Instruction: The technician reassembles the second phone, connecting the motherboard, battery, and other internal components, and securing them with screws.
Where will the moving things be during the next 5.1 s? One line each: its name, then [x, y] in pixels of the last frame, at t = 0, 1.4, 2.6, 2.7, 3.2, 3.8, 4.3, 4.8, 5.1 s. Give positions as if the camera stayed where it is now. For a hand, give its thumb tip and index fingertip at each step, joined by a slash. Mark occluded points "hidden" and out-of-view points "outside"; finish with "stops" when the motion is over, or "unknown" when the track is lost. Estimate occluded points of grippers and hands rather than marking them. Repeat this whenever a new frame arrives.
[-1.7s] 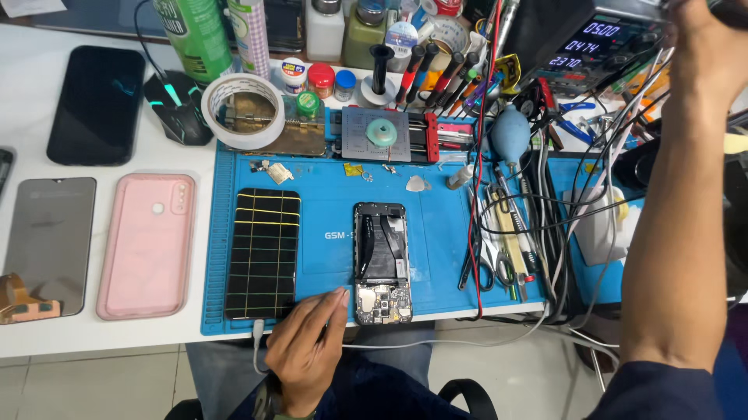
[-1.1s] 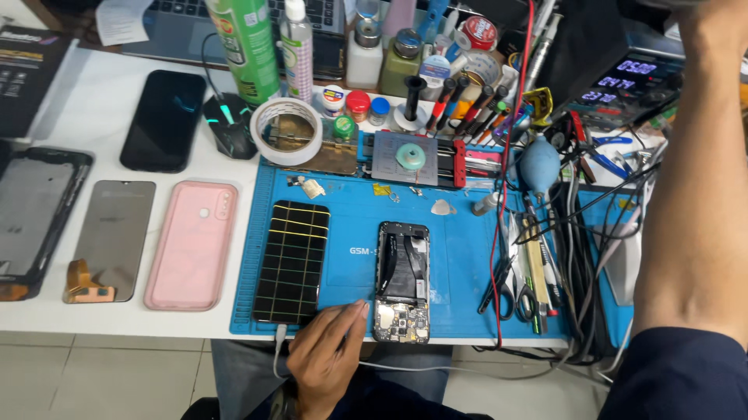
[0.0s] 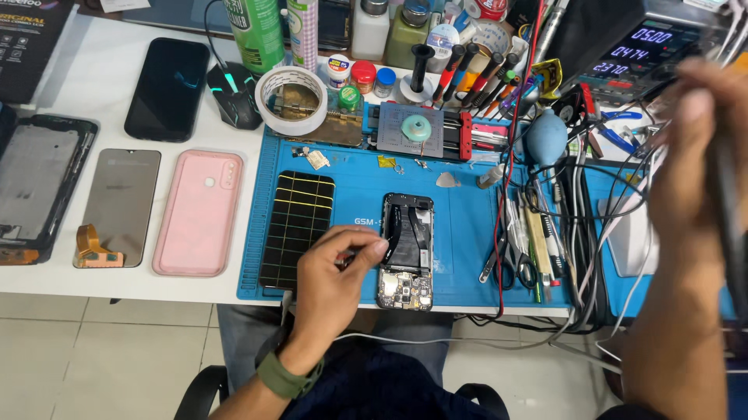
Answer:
opened black phone with exposed internals: [407, 251] [408, 236] [431, 239] [433, 240] [434, 259] [434, 258] [434, 249] stops
soldering iron with green grip: [727, 210] [470, 287] [494, 288] [497, 292] [497, 346] [457, 310] [464, 305] [466, 307] [481, 313]
left hand: [383, 246]/[385, 244] [404, 216]/[405, 212] [389, 269]/[403, 265] [391, 271]/[404, 267] [396, 274]/[406, 269] [400, 270]/[411, 274] [404, 270]/[411, 270] [403, 266]/[409, 272] [402, 269]/[405, 274]
right hand: [701, 94]/[680, 67] [432, 256]/[454, 229] [442, 251]/[469, 233] [445, 257]/[470, 237] [482, 353]/[481, 329] [412, 278]/[431, 288] [418, 274]/[437, 287] [424, 270]/[436, 280] [447, 293]/[460, 290]

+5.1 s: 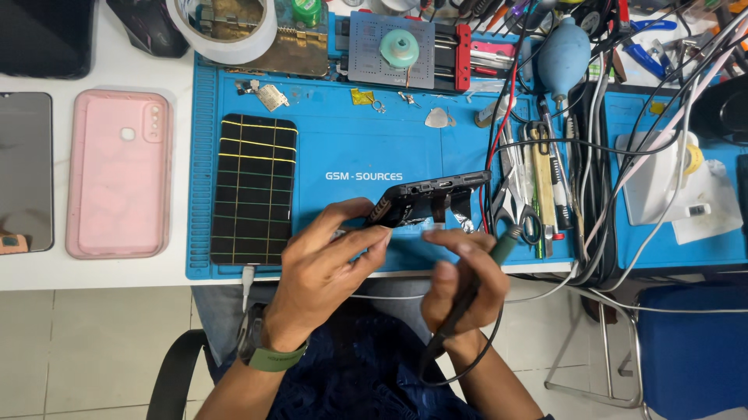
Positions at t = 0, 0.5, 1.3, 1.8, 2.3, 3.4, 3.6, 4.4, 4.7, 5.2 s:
soldering iron with green grip: [477, 280] [452, 275] [470, 282] [499, 358] [482, 312] [477, 308] stops
left hand: [383, 231]/[386, 237] [379, 242]/[386, 226] [382, 232]/[386, 234] [385, 234]/[382, 237] [385, 232]/[384, 234] [385, 227]/[375, 245] [385, 228]/[376, 244] [386, 228]/[376, 244] [386, 227]/[377, 244] [385, 225]/[372, 250]
right hand: [437, 258]/[453, 253] [400, 243]/[428, 252] [430, 246]/[455, 257] [478, 324]/[492, 308] [427, 263]/[437, 252] [419, 257]/[432, 244] stops

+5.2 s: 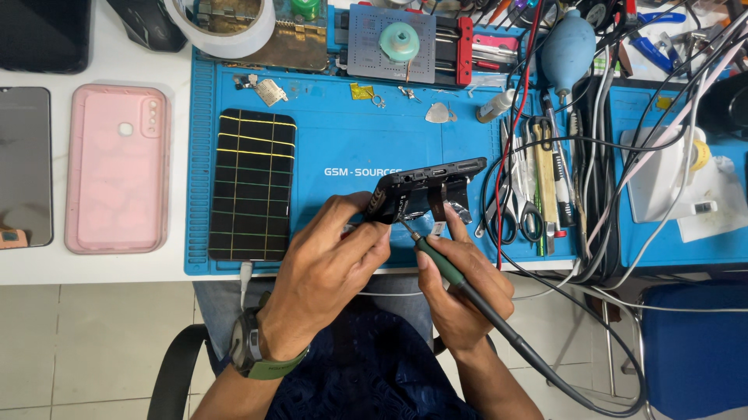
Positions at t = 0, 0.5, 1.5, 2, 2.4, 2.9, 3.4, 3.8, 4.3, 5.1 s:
soldering iron with green grip: [478, 303] [478, 304] [499, 311] [504, 298] [505, 297] [500, 297] stops
right hand: [421, 251]/[433, 237] [421, 250]/[431, 237] [437, 253]/[439, 246] [430, 234]/[430, 233] stops

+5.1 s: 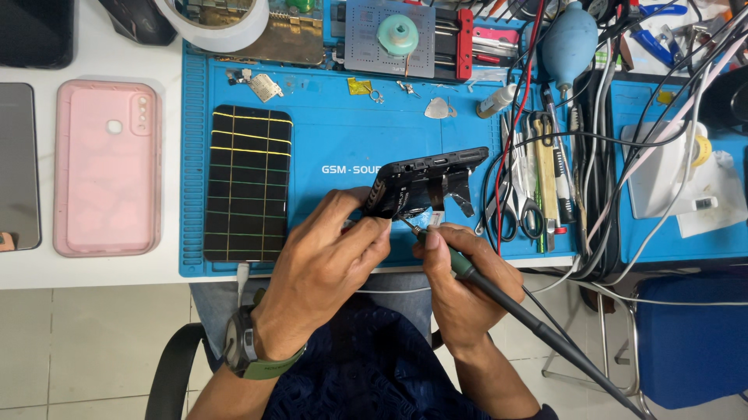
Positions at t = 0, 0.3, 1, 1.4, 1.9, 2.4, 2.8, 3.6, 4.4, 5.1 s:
soldering iron with green grip: [499, 297] [499, 297] [499, 297] [497, 297] [497, 297] [498, 297] [499, 297] [500, 296] [512, 307] [471, 304]
right hand: [431, 230]/[430, 234] [432, 230]/[429, 236] [433, 231]/[431, 236] [432, 231]/[430, 235] [432, 230]/[431, 238] [433, 230]/[431, 236] [436, 231]/[433, 238] [436, 231]/[432, 237] [462, 249]/[457, 247] [416, 253]/[429, 246]

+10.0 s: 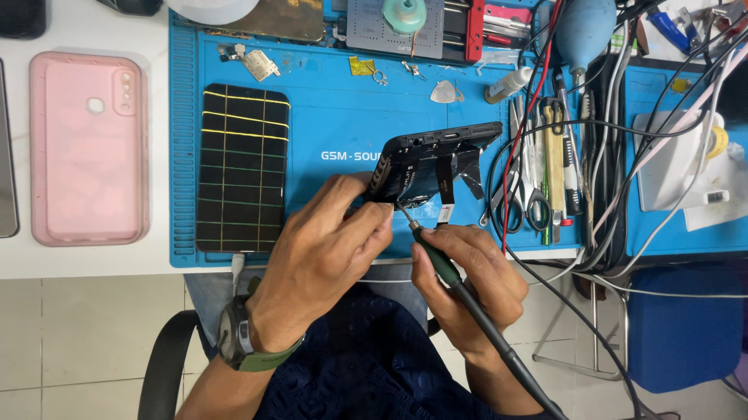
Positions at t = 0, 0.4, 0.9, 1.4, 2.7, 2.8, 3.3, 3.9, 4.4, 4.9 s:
opened black phone with exposed internals: [430, 166] [430, 165] [430, 165] [430, 165] [438, 171] [441, 172] [445, 186] stops
soldering iron with green grip: [470, 301] [469, 302] [470, 302] [463, 302] [462, 300] [461, 297] [443, 293] [441, 291] [444, 294] [449, 302]
left hand: [379, 206]/[376, 219] [382, 208]/[377, 220] [382, 210]/[377, 219] [382, 210]/[377, 218] [384, 215]/[384, 209] [384, 221]/[383, 216] [385, 240]/[389, 223] stops
right hand: [416, 243]/[429, 237] [415, 244]/[427, 236] [414, 243]/[427, 237] [414, 246]/[426, 239] [429, 261]/[443, 253] [427, 259]/[442, 249] [411, 255]/[424, 240] [407, 252]/[422, 238] [410, 254]/[425, 241] [419, 262]/[432, 252]

